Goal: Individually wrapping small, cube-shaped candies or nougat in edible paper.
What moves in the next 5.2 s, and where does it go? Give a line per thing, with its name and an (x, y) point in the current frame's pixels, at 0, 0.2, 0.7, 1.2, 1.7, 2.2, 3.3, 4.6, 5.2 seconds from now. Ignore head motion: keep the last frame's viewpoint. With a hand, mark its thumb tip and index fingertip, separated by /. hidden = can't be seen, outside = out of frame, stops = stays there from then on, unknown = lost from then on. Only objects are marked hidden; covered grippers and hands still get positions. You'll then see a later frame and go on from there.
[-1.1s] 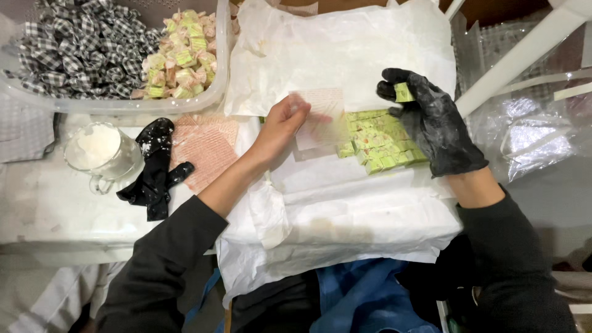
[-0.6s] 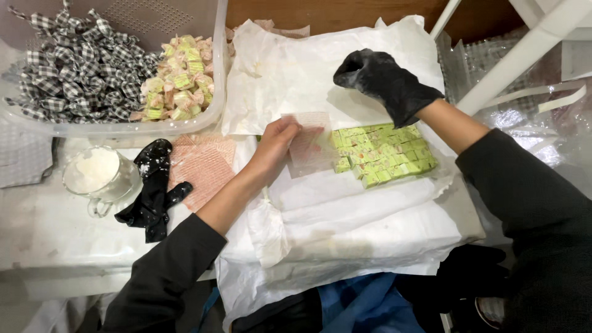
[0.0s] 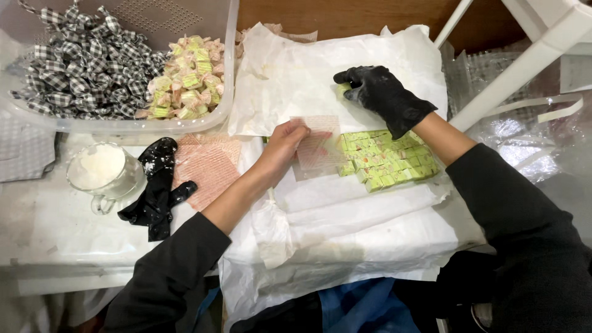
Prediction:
translucent pink-patterned wrapper sheet: (316, 147) (317, 147) (321, 147) (325, 144) (330, 146) (325, 146) (323, 150) (331, 148) (330, 142)
green nougat cube: (343, 89) (345, 87) (355, 102) (366, 117) (364, 121) (362, 126) (329, 140) stops
left hand: (309, 130)/(318, 129) (311, 130)/(319, 129) (315, 126)/(322, 126) (315, 130)/(322, 129) (320, 130)/(326, 130) (308, 134)/(316, 133) (317, 136)/(330, 137) (318, 135)/(336, 134) (316, 131)/(330, 118)
right hand: (344, 97)/(336, 83) (342, 94)/(336, 78) (386, 120)/(383, 101) (367, 122)/(364, 106) (371, 116)/(359, 114) (352, 134)/(352, 106) (329, 153)/(332, 131) (351, 116)/(357, 94) (332, 133)/(343, 95)

